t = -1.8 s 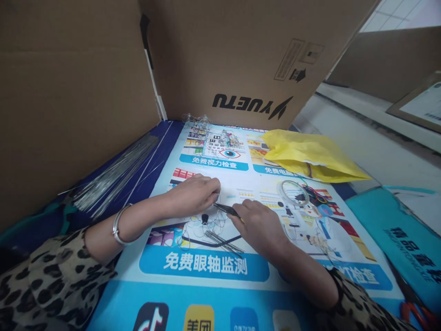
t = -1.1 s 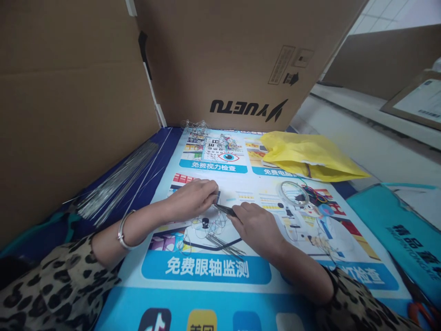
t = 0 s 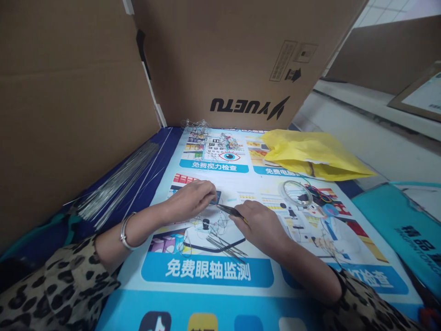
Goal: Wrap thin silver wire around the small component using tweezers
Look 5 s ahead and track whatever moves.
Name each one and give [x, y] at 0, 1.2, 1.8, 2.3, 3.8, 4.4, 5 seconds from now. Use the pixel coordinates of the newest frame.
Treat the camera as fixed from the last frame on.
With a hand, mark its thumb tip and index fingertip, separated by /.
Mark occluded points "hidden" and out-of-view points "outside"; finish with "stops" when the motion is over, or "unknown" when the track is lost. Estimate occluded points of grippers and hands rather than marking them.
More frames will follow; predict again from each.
dark needle-nose pliers: [231, 211] [229, 210] [230, 210] [231, 209] [230, 205] [233, 205] [235, 195]
small silver wire framework: [210, 217] [212, 220] [212, 218] [211, 216] [212, 212] [210, 207] [205, 196]
left hand: [212, 196]/[214, 201] [213, 200]/[214, 203] [214, 197]/[216, 202] [211, 194]/[214, 199] [211, 195]/[213, 197] [211, 190]/[213, 193] [204, 179]/[203, 184]
right hand: [233, 216]/[236, 215] [236, 216]/[239, 217] [235, 215]/[239, 216] [235, 214]/[236, 212] [235, 211]/[239, 211] [236, 209]/[239, 209] [237, 199]/[239, 200]

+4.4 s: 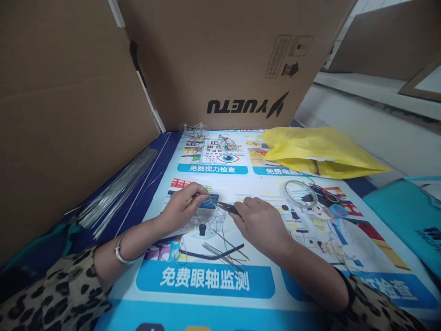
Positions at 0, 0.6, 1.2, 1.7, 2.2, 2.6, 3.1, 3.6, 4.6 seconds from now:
dark needle-nose pliers: [230, 209] [232, 198] [232, 207] [227, 213] [227, 216] [226, 217] [233, 178] [236, 177] [240, 185]
small silver wire framework: [209, 211] [204, 199] [203, 204] stops
left hand: [205, 195]/[208, 198] [199, 183]/[199, 188] [181, 201]/[181, 206] [175, 241]/[174, 246] [175, 245]/[180, 253] [172, 238]/[183, 240] [213, 185]/[216, 189] [224, 183]/[223, 186] [230, 187]/[224, 192]
right hand: [234, 213]/[238, 212] [234, 202]/[237, 203] [229, 213]/[231, 212] [226, 220]/[226, 215] [223, 222]/[225, 218] [223, 223]/[224, 219] [227, 191]/[229, 194] [230, 187]/[235, 192] [233, 192]/[238, 197]

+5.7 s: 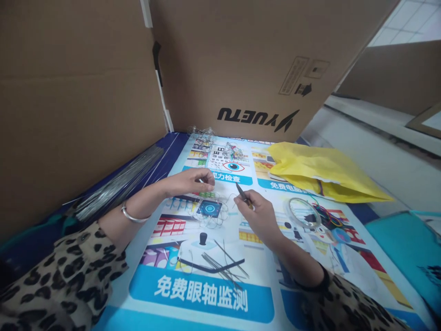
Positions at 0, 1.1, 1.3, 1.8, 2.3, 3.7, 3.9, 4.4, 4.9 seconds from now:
dark needle-nose pliers: [243, 195] [239, 196] [240, 195] [239, 196] [237, 196] [227, 200] [226, 200] stops
short thin silver wire: [215, 188] [210, 194] [211, 194] [211, 194] [210, 196] [213, 198] [214, 198] hidden hidden
left hand: [214, 188]/[214, 187] [209, 195]/[208, 192] [211, 196]/[209, 194] [209, 196]/[208, 194] [207, 199]/[207, 197] [210, 201]/[212, 206] stops
right hand: [237, 199]/[239, 203] [234, 198]/[235, 201] [234, 198]/[235, 201] [234, 199]/[236, 202] [233, 200]/[235, 205] [227, 203]/[224, 202] stops

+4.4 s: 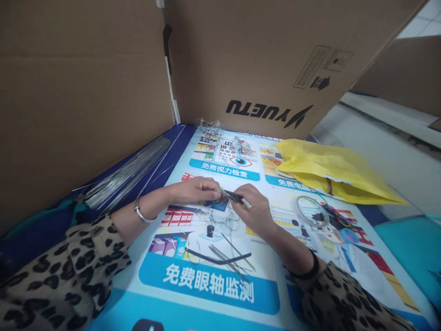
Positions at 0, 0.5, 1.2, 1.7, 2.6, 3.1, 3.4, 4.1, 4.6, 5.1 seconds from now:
dark needle-nose pliers: [234, 197] [233, 198] [230, 200] [227, 205] [226, 217] [232, 204] [232, 201] stops
right hand: [235, 199]/[231, 199] [234, 200]/[231, 199] [233, 201]/[229, 200] [233, 205]/[228, 205] [231, 214]/[221, 213] [231, 206]/[223, 205] [230, 204]/[224, 203] stops

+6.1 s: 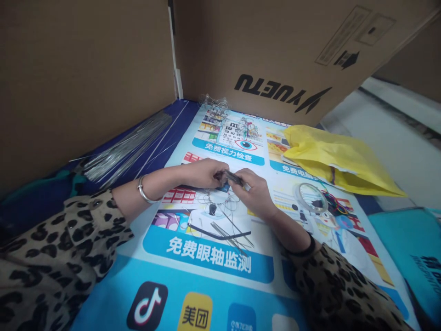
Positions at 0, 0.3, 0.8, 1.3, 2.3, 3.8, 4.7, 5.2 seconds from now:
dark needle-nose pliers: [236, 179] [237, 179] [248, 189] [240, 189] [233, 187] [232, 190] stops
right hand: [232, 182]/[230, 182] [234, 184]/[231, 179] [252, 193]/[253, 193] [247, 189]/[245, 188] [243, 185]/[243, 187] [244, 188]/[245, 191] stops

